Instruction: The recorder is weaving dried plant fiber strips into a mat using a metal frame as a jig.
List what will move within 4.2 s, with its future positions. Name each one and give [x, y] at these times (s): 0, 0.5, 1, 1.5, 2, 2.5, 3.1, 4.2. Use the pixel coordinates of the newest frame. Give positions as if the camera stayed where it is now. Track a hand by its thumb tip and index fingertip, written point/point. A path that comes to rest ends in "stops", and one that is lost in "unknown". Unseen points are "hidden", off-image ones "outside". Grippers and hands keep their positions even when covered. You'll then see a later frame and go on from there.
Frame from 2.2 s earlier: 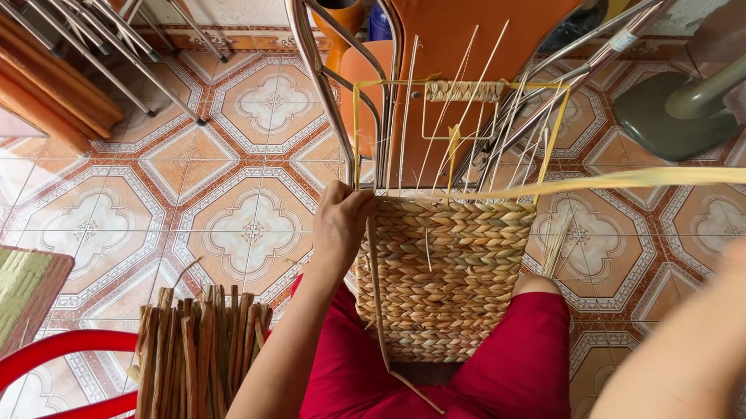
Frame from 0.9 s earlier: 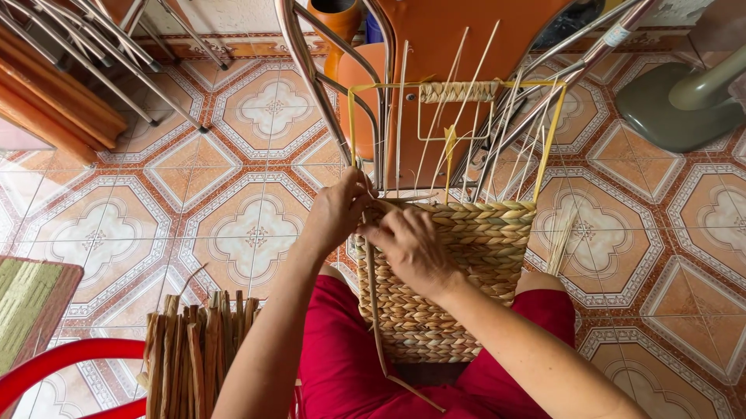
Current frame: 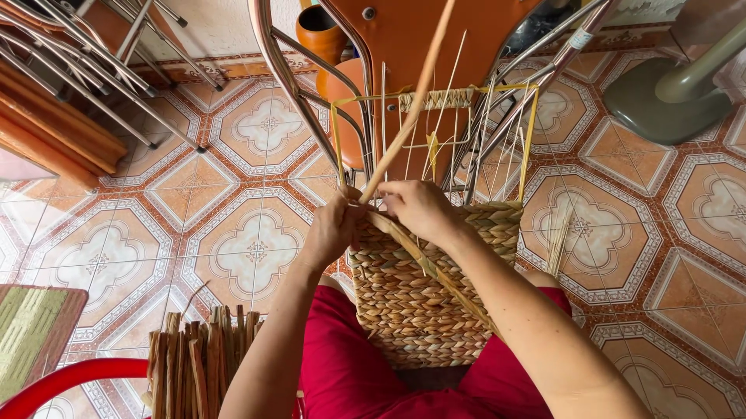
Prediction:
yellowish dried fiber strip: [431, 268] [402, 294] [399, 294] [390, 219] [421, 176] [469, 221] [398, 207] [411, 220]
tan dried fiber strip: [414, 111] [499, 155] [409, 221] [511, 225] [534, 211] [417, 230] [440, 276] [523, 252]
left hand: [356, 205]/[360, 205] [371, 198]/[366, 206] [354, 196]/[357, 195] [369, 193]/[366, 191] [385, 200]/[373, 201] [369, 203]/[372, 199] [396, 200]/[399, 198] [386, 205]/[390, 202]
right hand: [387, 201]/[379, 195] [401, 203]/[399, 182] [440, 220]/[455, 215] [400, 231]/[395, 218] [400, 207]/[397, 206] [403, 178]/[404, 174] [404, 208]/[405, 198] [425, 248]/[416, 251]

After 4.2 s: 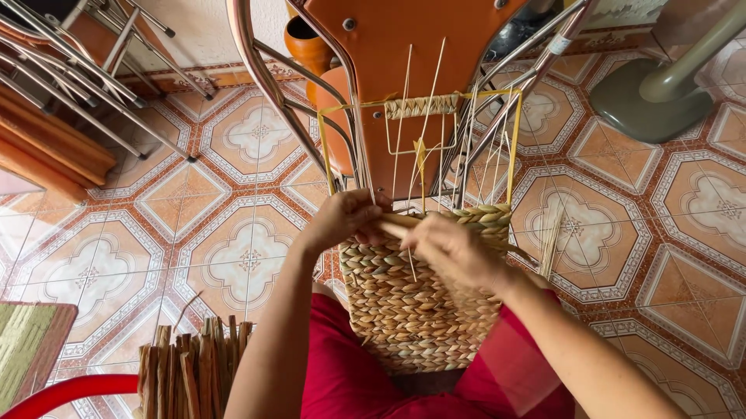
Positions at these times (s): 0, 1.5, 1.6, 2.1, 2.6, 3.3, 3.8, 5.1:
yellowish dried fiber strip: [402, 221] [471, 221] [471, 219] [455, 175] [441, 163] [425, 212] [420, 213] [430, 217]
tan dried fiber strip: [513, 249] [506, 232] [507, 228] [469, 240] [435, 251] [452, 281] [421, 221] [428, 177]
left hand: [377, 207]/[380, 203] [389, 197]/[385, 190] [389, 199]/[389, 196] [394, 202]/[387, 203] [393, 194]/[390, 199] [399, 196]/[398, 192] [395, 196]/[388, 193] [416, 200]/[412, 202]
right hand: [416, 248]/[407, 251] [410, 235]/[415, 217] [410, 230]/[409, 219] [410, 226]/[409, 220] [444, 199]/[430, 201] [443, 217]/[454, 214] [432, 235]/[428, 232] [436, 198]/[433, 198]

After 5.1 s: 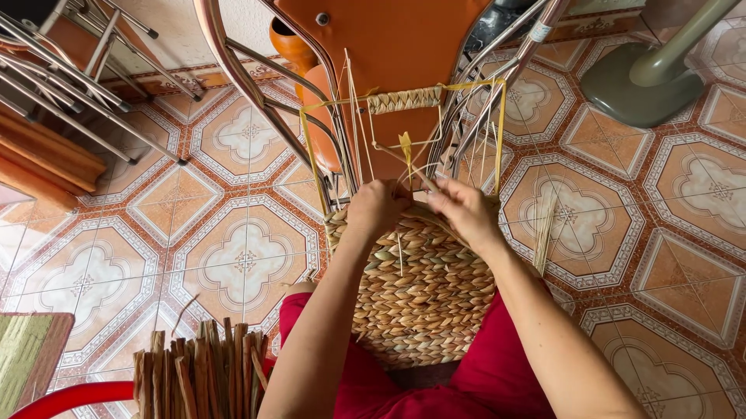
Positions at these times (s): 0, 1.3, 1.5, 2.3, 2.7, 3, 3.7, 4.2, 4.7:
yellowish dried fiber strip: [425, 216] [456, 212] [472, 265] [527, 277] [494, 263] [496, 267] [468, 270] [479, 262] [479, 262]
tan dried fiber strip: [422, 177] [449, 216] [451, 221] [485, 245] [467, 208] [485, 172] [474, 202] [469, 202] [466, 203]
left hand: [410, 200]/[407, 202] [418, 206]/[418, 202] [420, 201]/[418, 199] [426, 187]/[429, 192] [443, 206]/[444, 199] [433, 198]/[428, 198] [441, 188]/[438, 192] [260, 306]/[257, 304] [257, 372]/[250, 369]
right hand: [430, 197]/[427, 198] [434, 196]/[433, 181] [443, 189]/[442, 190] [472, 202]/[474, 195] [469, 215]/[458, 211] [451, 195]/[444, 184] [474, 208]/[490, 203] [473, 199]/[491, 201] [474, 200]/[489, 203]

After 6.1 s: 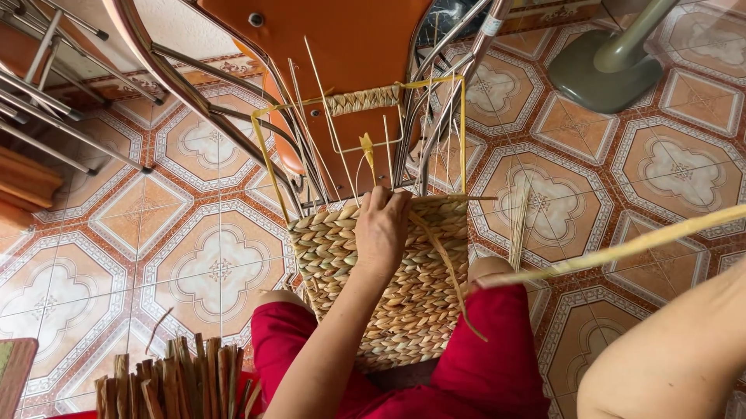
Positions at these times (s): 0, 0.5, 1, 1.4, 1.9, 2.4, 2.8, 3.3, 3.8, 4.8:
yellowish dried fiber strip: [449, 268] [444, 272] [463, 300] [453, 268] [442, 228] [443, 226] [443, 230] hidden hidden hidden
long pale dried fiber strip: hidden [543, 253] [518, 271] [423, 196] [469, 182] [455, 195] [492, 254] [437, 208] [453, 176] [459, 246]
left hand: [407, 203]/[403, 195] [407, 218]/[404, 216] [406, 190]/[403, 186] [411, 191]/[404, 183] [410, 190]/[410, 189] [421, 198]/[424, 196] [420, 190]/[418, 189] [419, 184]/[416, 184] [422, 191]/[414, 194] [431, 189]/[427, 184]

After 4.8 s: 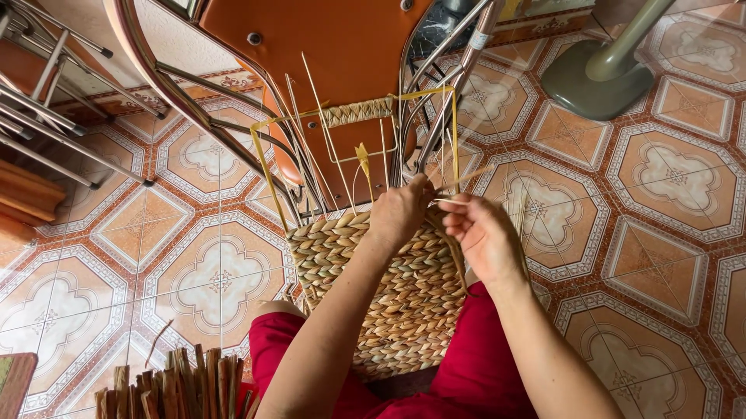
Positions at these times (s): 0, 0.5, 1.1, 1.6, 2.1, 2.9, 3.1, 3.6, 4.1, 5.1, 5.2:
long pale dried fiber strip: [455, 250] [450, 243] [437, 215] [492, 170] [515, 269] [454, 221] [488, 250] [480, 151] [471, 158] [469, 136] [468, 140]
left hand: [426, 194]/[422, 189] [432, 187]/[430, 190] [427, 190]/[424, 189] [429, 192]/[425, 190] [441, 193]/[440, 194] [431, 189]/[433, 179] [455, 202]/[448, 200] [451, 198]/[438, 202] [444, 178]/[432, 195] [405, 170]/[402, 157] [417, 178]/[410, 167]
right hand: [475, 200]/[463, 198] [459, 205]/[463, 198] [451, 226]/[454, 225] [453, 189]/[448, 178] [460, 196]/[462, 185] [457, 228]/[461, 206] [472, 205]/[469, 196] [464, 173]/[462, 166] [461, 175]/[451, 162] [497, 164]/[490, 170] [499, 162]/[492, 171]

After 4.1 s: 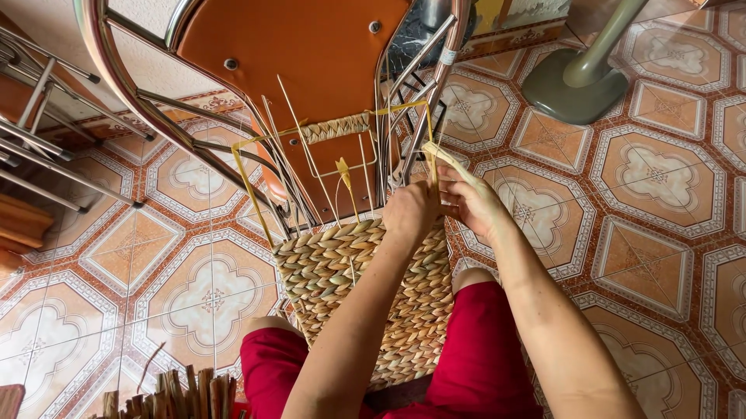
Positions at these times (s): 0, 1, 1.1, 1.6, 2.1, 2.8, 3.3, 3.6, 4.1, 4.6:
long pale dried fiber strip: [457, 166] [453, 145] [452, 150] [491, 202] [612, 145] [361, 288] [387, 305] [388, 314] [366, 306] [362, 231]
left hand: [432, 187]/[422, 204] [392, 181]/[388, 169] [404, 189]/[396, 178] [447, 210]/[449, 202] [459, 205]/[448, 201] [445, 199]/[437, 197] [425, 186]/[421, 182] [427, 194]/[419, 195] [417, 229]/[421, 223] [425, 186]/[422, 189]
right hand: [448, 183]/[437, 171] [483, 170]/[477, 177] [486, 169]/[479, 178] [524, 184]/[509, 192] [586, 144]/[562, 151] [453, 201]/[450, 197] [443, 202]/[437, 189] [445, 206]/[435, 199] [437, 204]/[429, 194] [440, 189]/[436, 185]

